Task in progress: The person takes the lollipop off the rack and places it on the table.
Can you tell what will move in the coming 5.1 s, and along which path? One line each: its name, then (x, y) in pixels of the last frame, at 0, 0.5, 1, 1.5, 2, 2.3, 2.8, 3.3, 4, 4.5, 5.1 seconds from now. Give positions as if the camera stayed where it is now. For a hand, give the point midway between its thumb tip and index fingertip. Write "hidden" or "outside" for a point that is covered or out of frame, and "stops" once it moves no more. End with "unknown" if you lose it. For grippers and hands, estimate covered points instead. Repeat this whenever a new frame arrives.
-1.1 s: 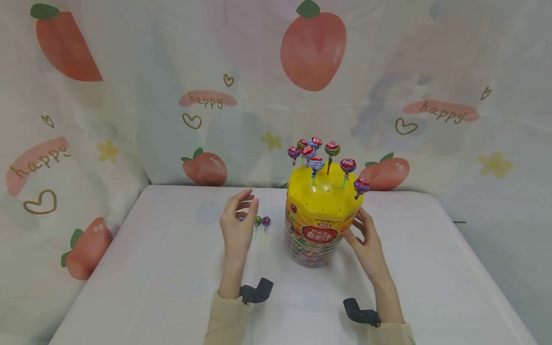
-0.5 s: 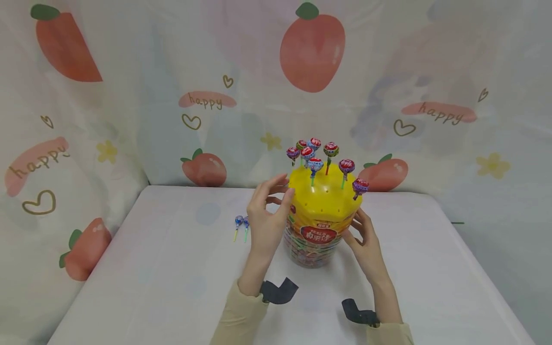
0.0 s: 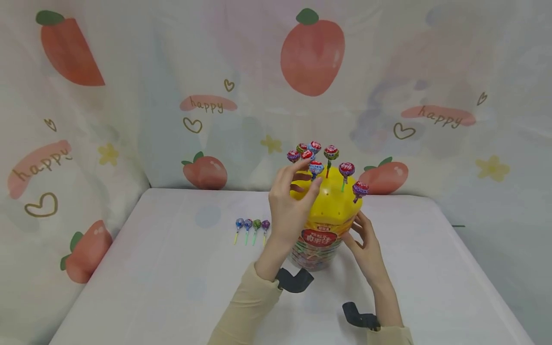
blue lollipop with green stick: (317, 168) (316, 165) (296, 179) (255, 201) (235, 211) (230, 215) (230, 221) (231, 221) (230, 221) hidden hidden
left hand: (325, 171) (326, 166) (306, 179) (267, 200) (246, 209) (241, 213) (239, 218) (241, 219) (239, 218) (241, 210) (257, 198)

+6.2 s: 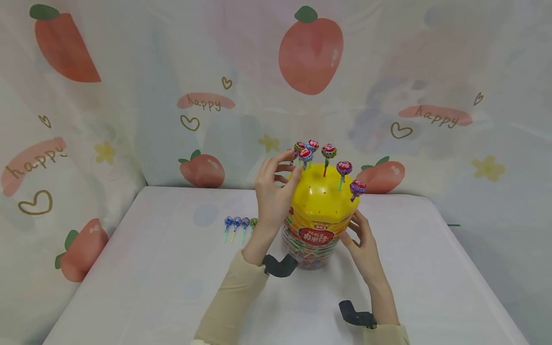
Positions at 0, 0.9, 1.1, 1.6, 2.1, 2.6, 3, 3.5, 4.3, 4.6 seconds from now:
blue and red lollipop with yellow stick: (305, 155) (307, 153) (306, 150) (293, 164) (265, 185) (246, 197) (233, 203) (220, 213) (219, 220) (219, 219)
left hand: (307, 160) (318, 154) (316, 152) (304, 165) (278, 185) (258, 196) (244, 201) (231, 210) (229, 217) (230, 217)

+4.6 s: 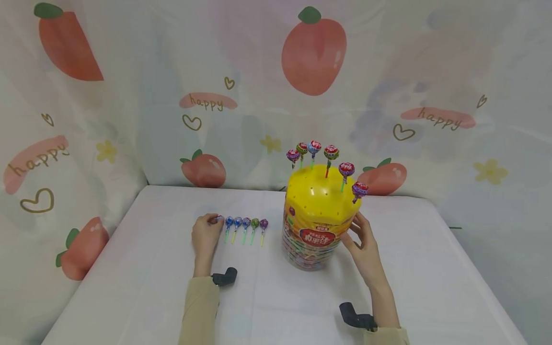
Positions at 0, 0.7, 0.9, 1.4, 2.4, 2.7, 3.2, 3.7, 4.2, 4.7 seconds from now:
purple lollipop with yellow stick: (360, 190) (360, 190) (360, 190) (360, 190) (360, 190) (360, 190) (360, 189) (362, 194) (329, 218) (284, 218)
left hand: (231, 217) (230, 213) (236, 208) (255, 198) (347, 199) (365, 195) (370, 191) (371, 196) (339, 220) (297, 217)

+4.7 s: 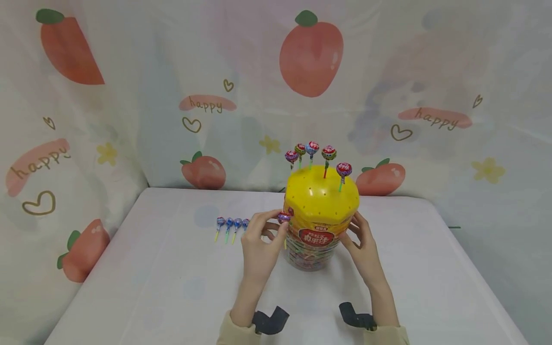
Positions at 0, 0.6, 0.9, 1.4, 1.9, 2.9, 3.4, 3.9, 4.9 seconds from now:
purple lollipop with yellow stick: (283, 218) (261, 227) (261, 239) (261, 248) stops
left hand: (295, 217) (274, 228) (271, 238) (272, 247) (271, 247) (282, 220) (304, 209) (328, 183) (354, 169)

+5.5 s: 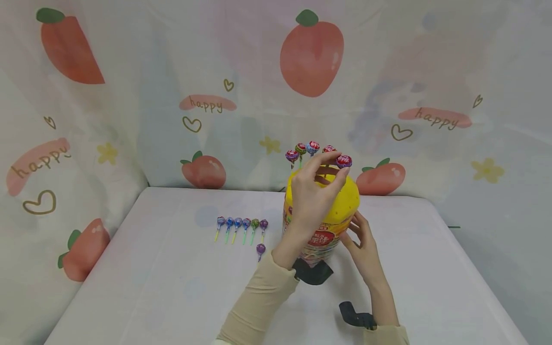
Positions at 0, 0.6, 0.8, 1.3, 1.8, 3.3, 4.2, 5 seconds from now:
purple lollipop with green stick: (343, 162) (319, 189) (306, 199) (283, 217) (264, 225) (250, 247) hidden (249, 248)
left hand: (354, 162) (329, 190) (317, 199) (294, 216) (275, 225) (260, 245) (267, 224) (306, 187)

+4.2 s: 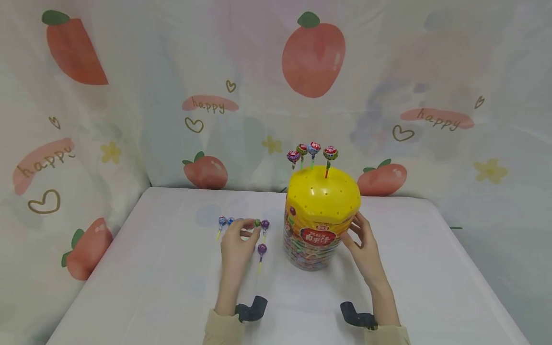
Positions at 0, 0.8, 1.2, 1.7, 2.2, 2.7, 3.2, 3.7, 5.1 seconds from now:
green lollipop with red stick: (330, 153) (330, 153) (330, 153) (332, 152) (333, 149) (332, 156) (316, 181) (292, 205) (242, 238)
left hand: (268, 224) (308, 187) (326, 166) (343, 153) (345, 150) (343, 158) (327, 182) (305, 205) (253, 235)

